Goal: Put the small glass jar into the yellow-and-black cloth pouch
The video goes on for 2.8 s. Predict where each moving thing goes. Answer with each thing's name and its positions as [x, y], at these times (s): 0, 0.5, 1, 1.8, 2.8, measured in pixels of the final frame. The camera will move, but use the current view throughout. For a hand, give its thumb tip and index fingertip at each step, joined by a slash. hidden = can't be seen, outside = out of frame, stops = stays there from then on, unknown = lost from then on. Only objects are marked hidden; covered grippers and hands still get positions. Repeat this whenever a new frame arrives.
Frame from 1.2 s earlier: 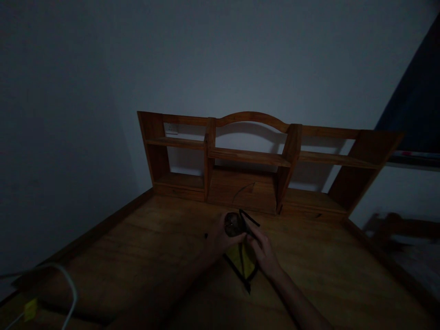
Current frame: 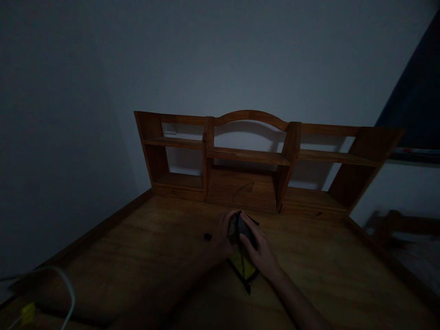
right hand: [243, 236]/[242, 216] [241, 237]/[241, 217] [246, 232]/[245, 216] [248, 229]/[246, 218] [237, 240]/[238, 218]

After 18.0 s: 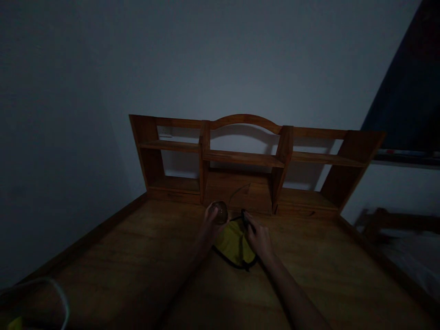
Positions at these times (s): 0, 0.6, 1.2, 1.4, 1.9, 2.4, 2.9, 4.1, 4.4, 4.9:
small glass jar: [219, 214] [222, 216] [227, 219] stops
left hand: [218, 210]/[217, 201] [226, 220]/[217, 204] [228, 226]/[224, 206] [226, 226]/[226, 208] [225, 229]/[233, 212] [227, 229]/[231, 210] [227, 232]/[232, 212] [228, 226]/[227, 208] stops
right hand: [251, 226]/[243, 212] [249, 227]/[241, 213] [242, 230]/[237, 212] [233, 235]/[225, 219] [229, 238]/[224, 231] [230, 236]/[231, 232] [229, 236]/[236, 237] [234, 233]/[228, 231] [235, 235]/[227, 230] [238, 234]/[226, 224]

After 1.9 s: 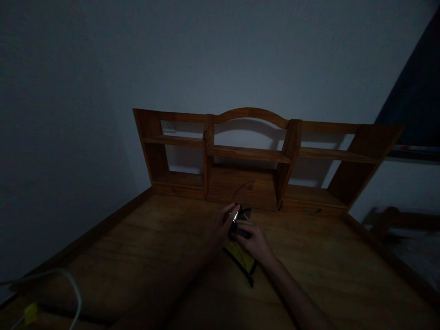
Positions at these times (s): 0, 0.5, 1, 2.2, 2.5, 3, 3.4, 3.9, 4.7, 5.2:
right hand: [234, 234]/[228, 227] [234, 232]/[235, 228] [234, 231]/[240, 233] [238, 229]/[232, 226] [240, 230]/[231, 226] [242, 230]/[231, 220] [241, 229]/[230, 221] [242, 229]/[233, 226] [243, 230]/[231, 223] [241, 229]/[231, 223]

